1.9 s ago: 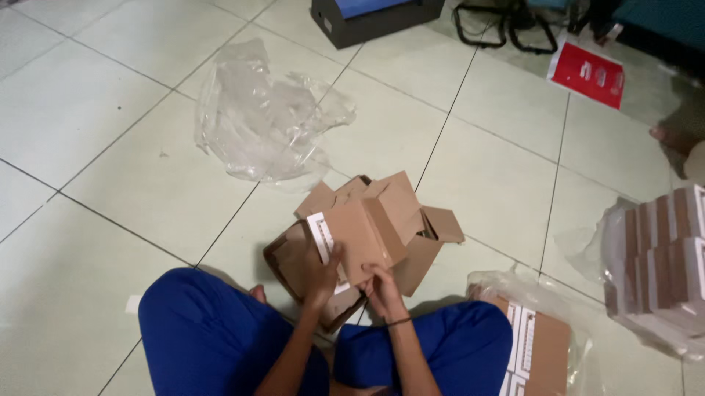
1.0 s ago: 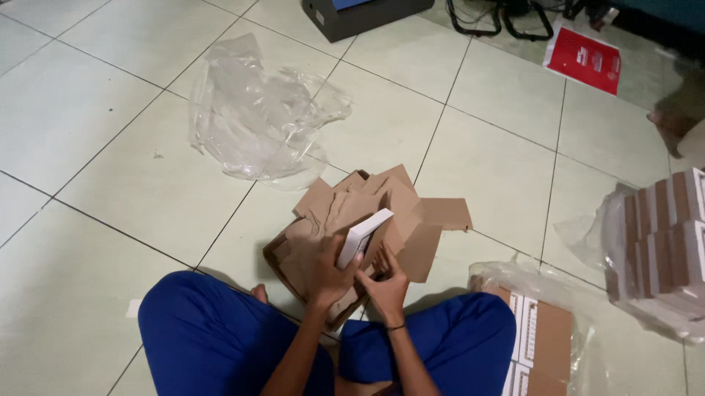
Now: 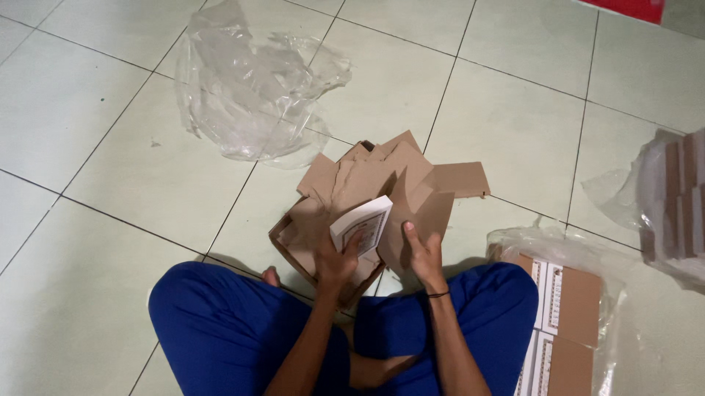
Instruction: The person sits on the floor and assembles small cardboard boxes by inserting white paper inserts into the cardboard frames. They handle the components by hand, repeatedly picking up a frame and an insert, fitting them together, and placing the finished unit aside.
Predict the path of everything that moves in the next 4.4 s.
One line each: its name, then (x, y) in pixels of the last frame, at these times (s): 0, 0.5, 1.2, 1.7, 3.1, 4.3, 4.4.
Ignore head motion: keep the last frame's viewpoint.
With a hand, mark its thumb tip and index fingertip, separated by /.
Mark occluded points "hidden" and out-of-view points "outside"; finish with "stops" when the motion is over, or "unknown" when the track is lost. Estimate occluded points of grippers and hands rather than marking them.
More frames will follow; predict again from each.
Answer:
white printed booklet: (362, 227) (359, 228) (359, 229) (357, 230) (352, 232) (340, 228) (339, 228)
left hand: (362, 238)/(343, 225) (360, 238)/(345, 226) (360, 238)/(345, 231) (358, 233)/(342, 226) (356, 234)/(339, 229) (342, 227)/(328, 222) (340, 225)/(326, 221)
right hand: (409, 224)/(401, 233) (408, 225)/(407, 224) (416, 226)/(417, 215) (418, 224)/(416, 219) (412, 224)/(410, 229) (402, 238)/(403, 262) (405, 237)/(406, 260)

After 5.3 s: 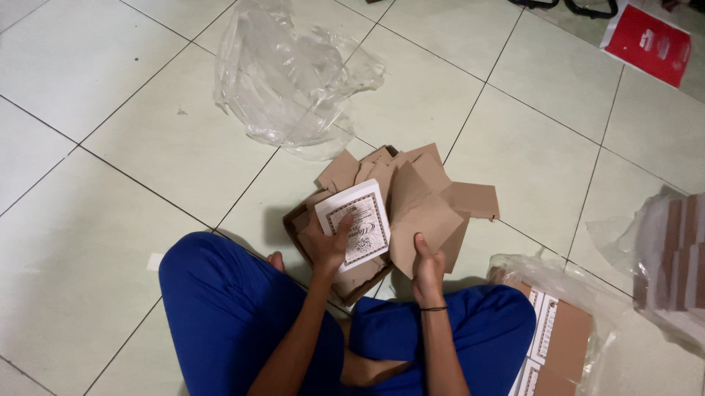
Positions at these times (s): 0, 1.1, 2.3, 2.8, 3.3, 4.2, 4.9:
white printed booklet: (355, 224) (349, 221) (413, 266) (385, 239) (379, 275) outside outside
brown cardboard cover: (423, 220) (424, 215) (414, 190) stops
white printed booklet: (535, 379) (535, 379) (535, 379) (535, 379) (535, 379) (535, 379) (526, 395)
brown cardboard cover: (556, 384) (556, 384) (556, 384) (556, 384) (556, 384) (556, 384) outside
left hand: (354, 221)/(340, 217) (347, 214)/(332, 216) (412, 293)/(440, 298) (413, 265)/(385, 213) (369, 260)/(356, 222) outside (508, 361)/(509, 356)
right hand: (421, 233)/(420, 238) (421, 243)/(415, 252) (471, 264)/(425, 251) (429, 288)/(401, 278) (411, 304)/(429, 283) outside outside

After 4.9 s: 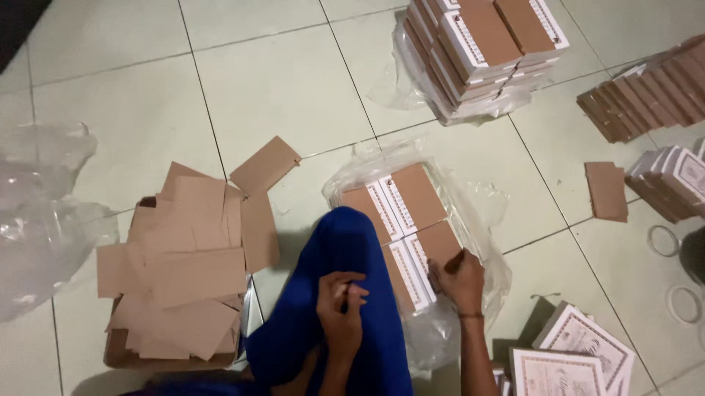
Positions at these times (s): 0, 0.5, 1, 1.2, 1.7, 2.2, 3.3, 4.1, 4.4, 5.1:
white printed booklet: (421, 270) (431, 260) (138, 292) (118, 318) (176, 312) (174, 322) (167, 329) (158, 321) (164, 317) (158, 322)
brown cardboard cover: (439, 253) (438, 258) (158, 282) (136, 307) (213, 288) (233, 294) (239, 293) (213, 279) (218, 276) (224, 267)
left hand: (354, 290)/(353, 284) (354, 291)/(351, 283) (142, 305)/(135, 292) (114, 335)/(116, 326) (153, 322)/(151, 312) (157, 320)/(146, 315) (135, 333)/(131, 319) (137, 329)/(125, 323) (144, 326)/(130, 321) (130, 330)/(109, 315)
right hand: (432, 269)/(463, 254) (447, 271)/(464, 269) (157, 316)/(165, 269) (147, 345)/(139, 294) (210, 286)/(223, 290) (227, 259)/(225, 272) (231, 258)/(221, 264) (221, 292)/(224, 288) (214, 291)/(224, 292) (223, 272)/(220, 272)

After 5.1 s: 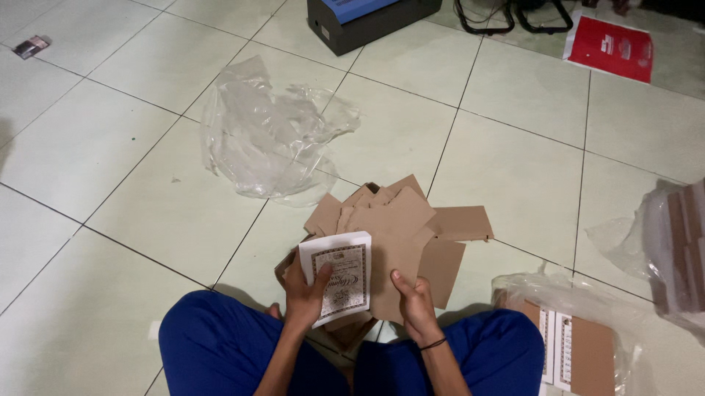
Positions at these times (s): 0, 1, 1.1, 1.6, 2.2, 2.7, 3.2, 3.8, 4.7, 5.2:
white printed booklet: (337, 277) (350, 279) (351, 278) (342, 275) (342, 278) (338, 286) (317, 266) (323, 269) (336, 275) (347, 284)
brown cardboard cover: (397, 275) (388, 279) (391, 278) (397, 278) (397, 279) (397, 285) (369, 244) (375, 245) (392, 260) (404, 276)
left hand: (328, 269)/(319, 247) (351, 281)/(336, 265) (351, 280)/(335, 265) (341, 272)/(319, 248) (339, 277)/(327, 258) (342, 280)/(328, 254) (311, 258)/(298, 251) (317, 260)/(304, 252) (335, 272)/(317, 259) (348, 280)/(325, 253)
right hand: (395, 279)/(387, 276) (381, 282)/(398, 300) (383, 280)/(397, 294) (389, 270)/(389, 275) (395, 273)/(391, 273) (398, 283)/(392, 277) (365, 291)/(372, 301) (373, 281)/(373, 295) (393, 277)/(403, 268) (391, 285)/(394, 275)

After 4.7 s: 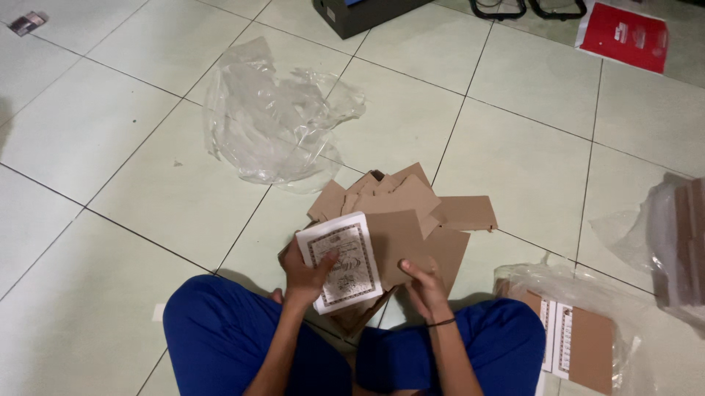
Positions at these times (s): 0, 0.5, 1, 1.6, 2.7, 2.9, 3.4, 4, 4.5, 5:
white printed booklet: (340, 262) (351, 271) (348, 274) (349, 305) (362, 286) (367, 261) (331, 261) (356, 258) (360, 259) (367, 259)
brown cardboard cover: (397, 247) (409, 264) (410, 269) (413, 291) (372, 270) (386, 249) (367, 247) (374, 262) (381, 267) (394, 271)
left hand: (339, 259)/(322, 245) (352, 267)/(330, 239) (346, 276)/(335, 255) (344, 307)/(331, 281) (372, 304)/(386, 293) (359, 277)/(342, 241) (334, 267)/(324, 257) (348, 278)/(340, 273) (351, 279)/(339, 263) (360, 280)/(349, 267)
right hand: (398, 265)/(408, 256) (395, 273)/(398, 263) (405, 275)/(402, 259) (413, 302)/(407, 277) (408, 274)/(394, 262) (409, 282)/(402, 252) (375, 289)/(378, 284) (368, 289)/(383, 267) (362, 301)/(394, 247) (400, 270)/(400, 293)

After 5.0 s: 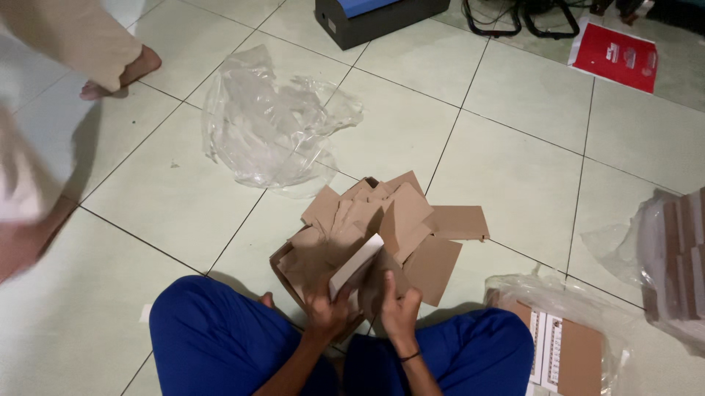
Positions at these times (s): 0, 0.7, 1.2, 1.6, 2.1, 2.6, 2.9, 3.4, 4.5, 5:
white printed booklet: (357, 268) (350, 275) (344, 279) (337, 272) (337, 273) (335, 274) (329, 268) (333, 270) (324, 265) (327, 266)
brown cardboard cover: (384, 280) (387, 286) (394, 283) (387, 273) (387, 266) (391, 268) (388, 259) (385, 255) (375, 246) (385, 248)
left hand: (349, 289)/(339, 275) (352, 290)/(333, 287) (345, 286)/(322, 270) (338, 279)/(318, 267) (339, 280)/(317, 263) (335, 277)/(311, 260) (329, 271)/(313, 268) (333, 275)/(315, 266) (323, 270)/(309, 270) (327, 272)/(310, 275)
right hand: (390, 280)/(390, 303) (401, 277)/(399, 299) (406, 277)/(403, 276) (378, 284)/(375, 284) (387, 281)/(384, 304) (395, 277)/(397, 271) (370, 285)/(374, 289) (380, 284)/(376, 280) (360, 289)/(364, 297) (379, 282)/(374, 283)

